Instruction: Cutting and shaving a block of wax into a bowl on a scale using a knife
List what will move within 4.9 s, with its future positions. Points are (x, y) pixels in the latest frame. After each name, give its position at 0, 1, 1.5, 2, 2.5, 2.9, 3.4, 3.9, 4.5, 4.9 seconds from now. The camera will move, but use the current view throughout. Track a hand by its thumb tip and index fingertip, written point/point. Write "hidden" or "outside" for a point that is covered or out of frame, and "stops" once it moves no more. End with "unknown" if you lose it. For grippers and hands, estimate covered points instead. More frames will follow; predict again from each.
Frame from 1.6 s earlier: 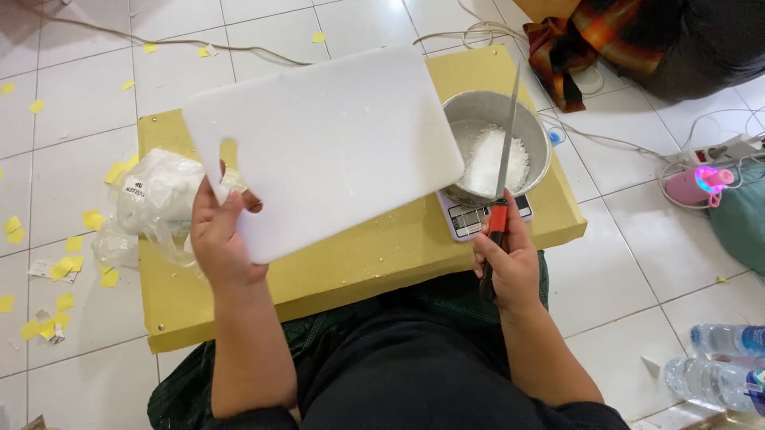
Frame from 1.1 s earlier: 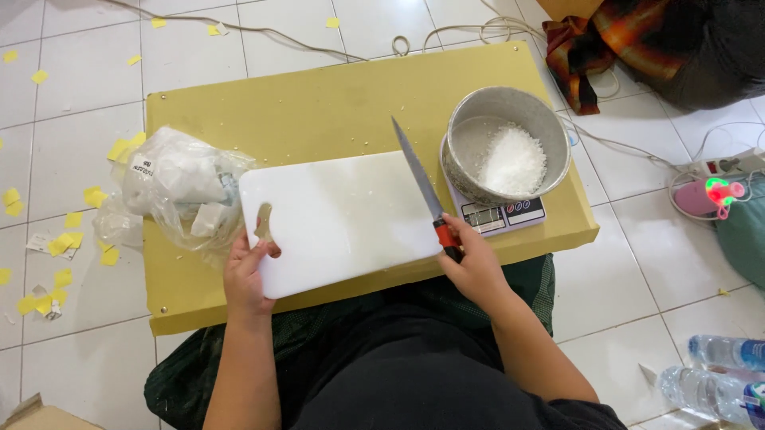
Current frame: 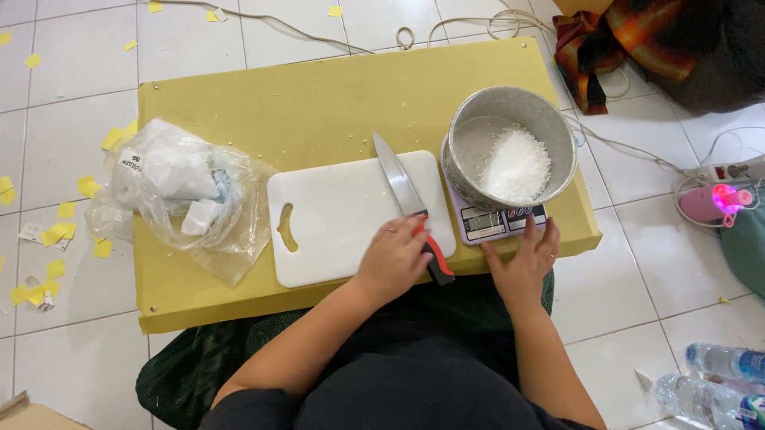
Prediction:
lilac digital kitchen scale: (498, 214) (492, 150) stops
metal bowl of wax shavings: (510, 148) (501, 83) stops
small white wax block: (201, 217) (201, 217) (201, 217) (208, 218) (222, 215) (254, 217) (347, 217) (347, 228) (351, 227) (359, 227)
left hand: (430, 255)/(429, 232) (469, 193)/(459, 162) (398, 172)/(397, 170) (210, 225)/(183, 217) (220, 218)/(190, 211) (228, 226)/(225, 207) (340, 226)/(333, 207) (355, 244)/(336, 210) (355, 251)/(341, 214) (356, 250)/(348, 218)
right hand: (482, 243)/(530, 217) (474, 177)/(513, 151) (477, 177)/(512, 146) (334, 210)/(335, 176) (252, 241)/(234, 206) (254, 235)/(250, 205) (347, 226)/(340, 204) (355, 246)/(357, 207) (358, 255)/(358, 219) (368, 252)/(369, 210)

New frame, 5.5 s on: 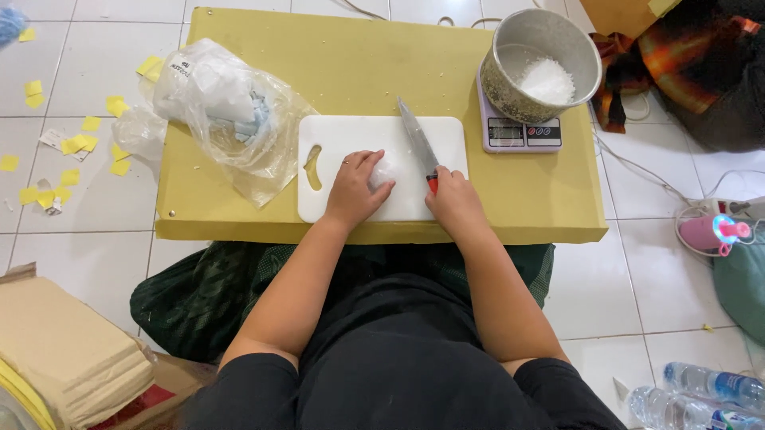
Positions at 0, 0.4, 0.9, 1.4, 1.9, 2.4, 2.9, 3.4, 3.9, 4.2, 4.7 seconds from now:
knife with red and black handle: (432, 168) (421, 177) (408, 178) (397, 167) (391, 159) (387, 152) (391, 157) (401, 168) (392, 156) stops
right hand: (432, 192)/(441, 171) (430, 196)/(430, 186) (413, 194)/(420, 195) (406, 183)/(412, 181) (409, 179)/(406, 169) (407, 172)/(401, 161) (409, 177)/(404, 164) (408, 193)/(413, 180) (404, 180)/(406, 168) (400, 172)/(402, 164) (393, 178)/(399, 169)

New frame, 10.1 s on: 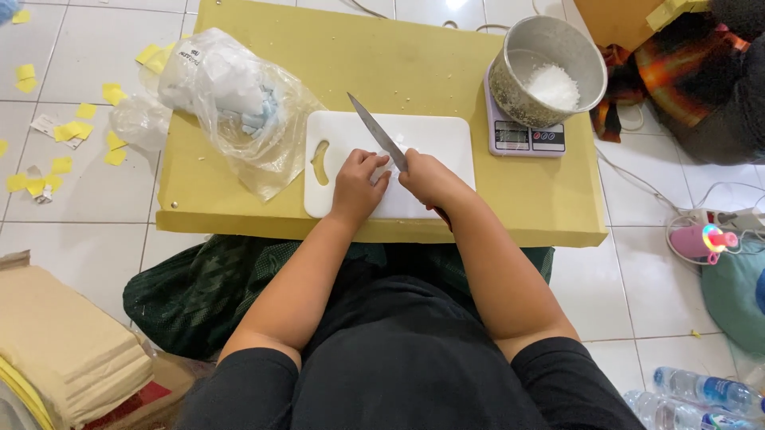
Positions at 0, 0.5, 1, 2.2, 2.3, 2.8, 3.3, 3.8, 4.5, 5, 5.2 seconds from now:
left hand: (387, 171)/(385, 161) (387, 171)/(384, 161) (388, 171)/(384, 162) (388, 167)/(377, 155) (389, 167)/(377, 155) (390, 168)/(376, 156) (390, 168)/(377, 156) (390, 168)/(377, 155) (389, 168)/(377, 155) (386, 166)/(374, 152) (374, 158)/(367, 146)
right hand: (408, 173)/(414, 168) (401, 175)/(406, 164) (401, 176)/(406, 166) (407, 179)/(415, 182) (409, 178)/(415, 184) (412, 176)/(419, 183) (409, 176)/(412, 177) (404, 176)/(409, 173) (385, 191)/(407, 178) (379, 187)/(402, 174) (387, 184)/(411, 175)

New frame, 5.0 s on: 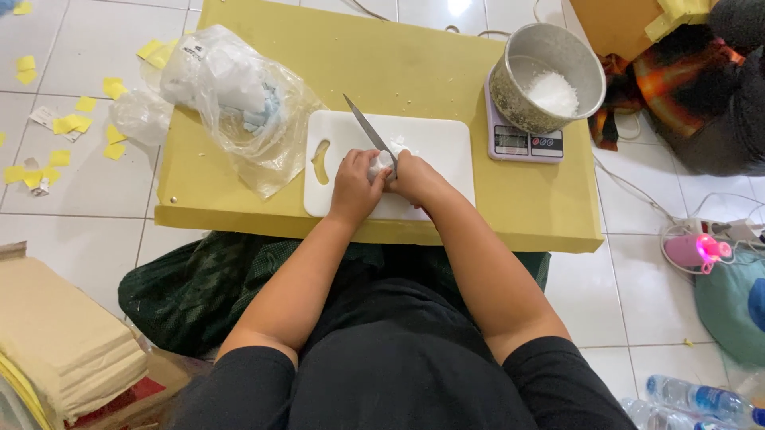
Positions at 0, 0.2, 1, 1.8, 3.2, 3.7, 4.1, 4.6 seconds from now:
knife with red and black handle: (390, 155) (397, 164) (403, 194) (441, 164) (419, 190) (414, 188) (409, 180) (397, 170)
left hand: (389, 168)/(377, 154) (377, 160)/(370, 147) (380, 166)/(362, 143) (377, 170)/(366, 147) (398, 180)/(383, 163) stops
right hand: (381, 188)/(404, 176) (389, 185)/(413, 178) (403, 205)/(406, 200) (442, 178)/(445, 166) (422, 208)/(426, 201) (421, 210)/(425, 207) (413, 196)/(421, 195) (390, 201)/(407, 190)

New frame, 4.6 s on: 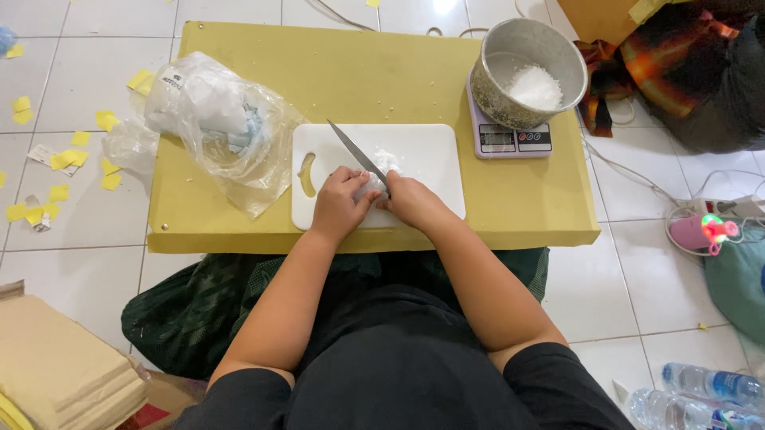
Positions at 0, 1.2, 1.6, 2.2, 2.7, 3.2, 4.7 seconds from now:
knife with red and black handle: (381, 178) (405, 189) (394, 197) (400, 197) (400, 196) (395, 195) (379, 179)
small white wax block: (371, 188) (349, 182) (363, 187) (361, 187) (362, 192) (363, 194) (364, 184)
left hand: (379, 190)/(368, 177) (358, 194)/(347, 166) (380, 204)/(364, 169) (364, 203)/(355, 172) (372, 195)/(365, 179) stops
right hand: (377, 210)/(394, 197) (404, 205)/(412, 202) (395, 213)/(403, 207) (403, 213)/(410, 207) (402, 213)/(410, 206) (398, 212)/(405, 208) (382, 200)/(393, 197)

